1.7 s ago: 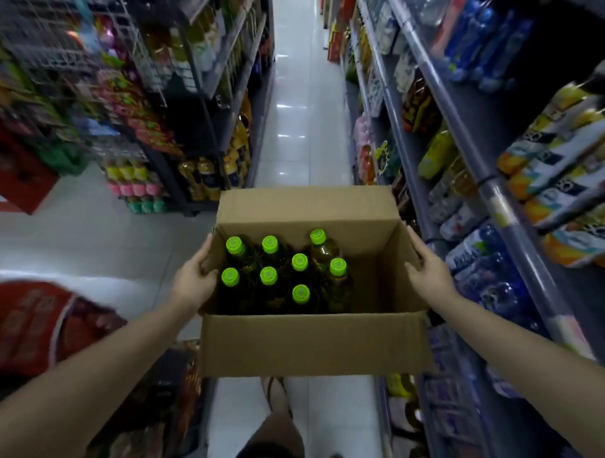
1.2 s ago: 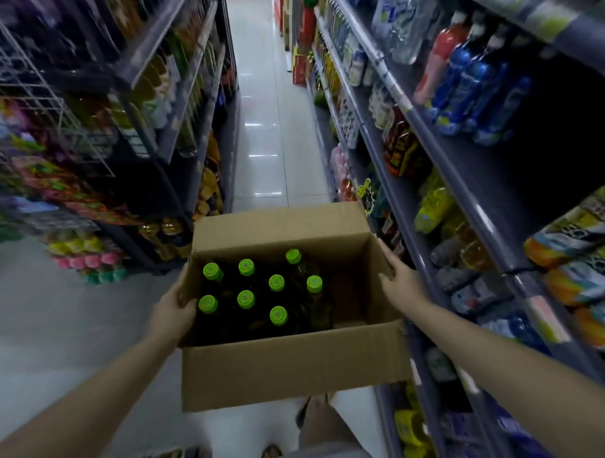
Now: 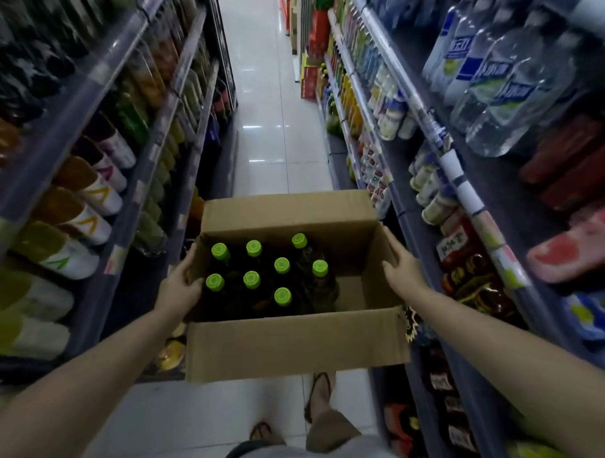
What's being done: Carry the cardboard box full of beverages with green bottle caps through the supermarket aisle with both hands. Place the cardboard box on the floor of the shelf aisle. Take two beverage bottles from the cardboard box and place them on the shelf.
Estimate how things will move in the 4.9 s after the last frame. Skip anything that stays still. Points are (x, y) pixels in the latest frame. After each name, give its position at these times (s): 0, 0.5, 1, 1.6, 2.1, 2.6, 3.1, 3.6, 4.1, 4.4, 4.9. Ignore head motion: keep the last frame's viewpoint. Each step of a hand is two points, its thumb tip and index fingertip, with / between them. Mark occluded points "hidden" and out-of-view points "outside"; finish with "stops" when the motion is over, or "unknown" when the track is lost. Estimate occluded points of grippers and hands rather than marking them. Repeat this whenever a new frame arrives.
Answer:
open cardboard box: (295, 283) (290, 239) (292, 270) (298, 281) (298, 284) (297, 276) stops
green-capped green tea bottle: (284, 304) (285, 257) (288, 283) (295, 292) (297, 294) (297, 287) (298, 300) (297, 281) (308, 242) (327, 223) (476, 223)
green-capped green tea bottle: (321, 288) (307, 246) (303, 273) (308, 284) (309, 291) (308, 284) (311, 293) (313, 273) (334, 237) (358, 225) (520, 258)
green-capped green tea bottle: (283, 275) (284, 240) (288, 271) (295, 282) (295, 284) (296, 277) (296, 277) (296, 277) hidden hidden hidden
green-capped green tea bottle: (304, 254) (298, 224) (297, 259) (304, 272) (305, 275) (306, 273) (306, 273) (306, 273) hidden hidden hidden
green-capped green tea bottle: (221, 295) (243, 251) (259, 278) (269, 289) (268, 292) (270, 289) (270, 289) (270, 289) hidden hidden hidden
green-capped green tea bottle: (254, 293) (265, 250) (275, 278) (283, 287) (284, 290) (285, 288) (285, 288) hidden hidden hidden hidden
left hand: (205, 276)/(197, 240) (229, 244)/(225, 218) (250, 272)/(248, 254) (262, 285)/(260, 268) (263, 288)/(259, 271) (294, 286)/(295, 277) (302, 300)/(299, 291) (304, 285)/(302, 277) (313, 242)/(316, 236) (339, 216)/(342, 209) (543, 189)/(551, 205)
right hand: (385, 262)/(383, 225) (353, 234)/(354, 212) (336, 270)/(337, 259) (336, 280)/(337, 269) (333, 283)/(339, 273) (316, 283)/(319, 272) (307, 297)/(311, 286) (314, 284)/(315, 272) (340, 242)/(342, 237) (375, 229)/(379, 222) (574, 261)/(564, 264)

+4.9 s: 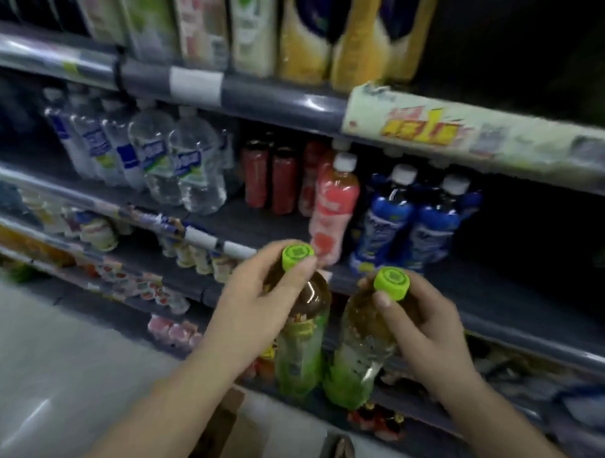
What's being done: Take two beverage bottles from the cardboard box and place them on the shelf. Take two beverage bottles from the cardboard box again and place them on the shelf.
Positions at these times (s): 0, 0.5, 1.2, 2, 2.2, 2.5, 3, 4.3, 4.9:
green-capped green tea bottle: (301, 326) (518, 300) (539, 244) (516, 237) (519, 240) (518, 237) (512, 219) (495, 235) (495, 235)
green-capped green tea bottle: (367, 340) (602, 327) (587, 261) (572, 250) (574, 250) (568, 248) (557, 230) (535, 243) (535, 243)
left hand: (313, 261)/(322, 258) (567, 235)/(570, 235) (597, 178)/(574, 169) (541, 238)/(533, 194) (551, 243)/(533, 193) (532, 242)/(529, 191) (524, 219)/(520, 174) (247, 376)/(245, 347) outside
right hand: (377, 289)/(366, 284) outside/(601, 251) outside (561, 225)/(572, 199) (566, 228)/(577, 198) (555, 244)/(575, 212) (546, 228)/(568, 200) (263, 321)/(257, 296) outside/(20, 444)

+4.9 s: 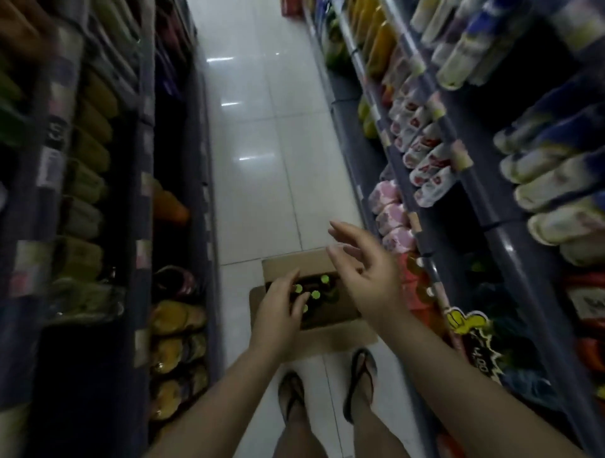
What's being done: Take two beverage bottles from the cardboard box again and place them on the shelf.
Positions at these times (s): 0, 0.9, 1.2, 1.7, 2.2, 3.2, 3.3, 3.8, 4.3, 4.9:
green-capped green tea bottle: (316, 297) (316, 297) (314, 295) (319, 293) (368, 267) hidden hidden hidden hidden hidden
green-capped green tea bottle: (327, 285) (327, 285) (325, 283) (342, 283) (410, 272) hidden hidden hidden hidden hidden
left hand: (306, 293)/(299, 269) (318, 298)/(308, 285) (319, 295)/(310, 283) (323, 295)/(320, 286) (369, 256)/(372, 242) unknown
right hand: (330, 248)/(331, 222) (325, 281)/(325, 271) (322, 286)/(328, 276) (342, 285)/(343, 274) (422, 265)/(425, 252) unknown

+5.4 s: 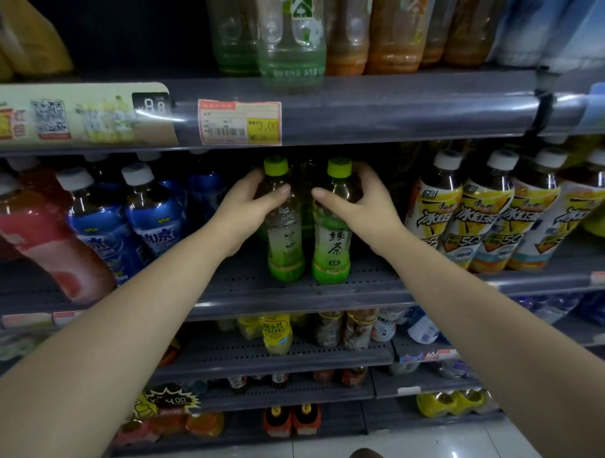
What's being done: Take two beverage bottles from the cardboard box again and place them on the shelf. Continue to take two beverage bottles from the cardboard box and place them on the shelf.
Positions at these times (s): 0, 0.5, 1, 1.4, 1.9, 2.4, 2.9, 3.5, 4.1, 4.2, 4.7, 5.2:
green-capped green tea bottle: (283, 222) (281, 226) (267, 214) (264, 209) (264, 209) (260, 217) stops
green-capped green tea bottle: (334, 224) (332, 223) (314, 213) (307, 207) (308, 209) (315, 230) stops
left hand: (292, 189)/(287, 170) (292, 195)/(283, 172) (269, 178)/(263, 168) (263, 169)/(257, 156) (267, 174)/(255, 156) (254, 207)/(241, 177) outside outside outside outside outside outside
right hand: (315, 187)/(332, 164) (322, 200)/(328, 175) (305, 191)/(310, 170) (294, 182)/(305, 156) (293, 185)/(304, 159) (299, 208)/(307, 184) outside outside outside outside outside outside

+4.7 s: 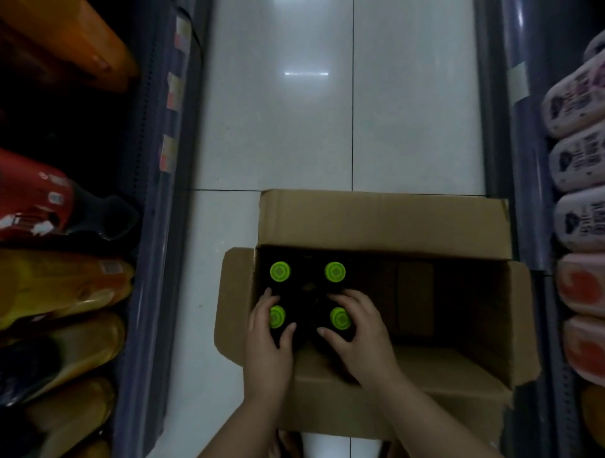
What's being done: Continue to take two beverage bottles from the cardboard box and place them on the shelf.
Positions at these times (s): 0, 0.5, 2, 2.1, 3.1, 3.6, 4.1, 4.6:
green-capped green tea bottle: (279, 320) (295, 329) hidden hidden hidden hidden hidden hidden
green-capped green tea bottle: (337, 322) (366, 330) hidden hidden hidden hidden hidden hidden
left hand: (292, 319)/(281, 290) (309, 336)/(313, 312) unknown
right hand: (319, 331)/(326, 297) (355, 347)/(364, 306) unknown

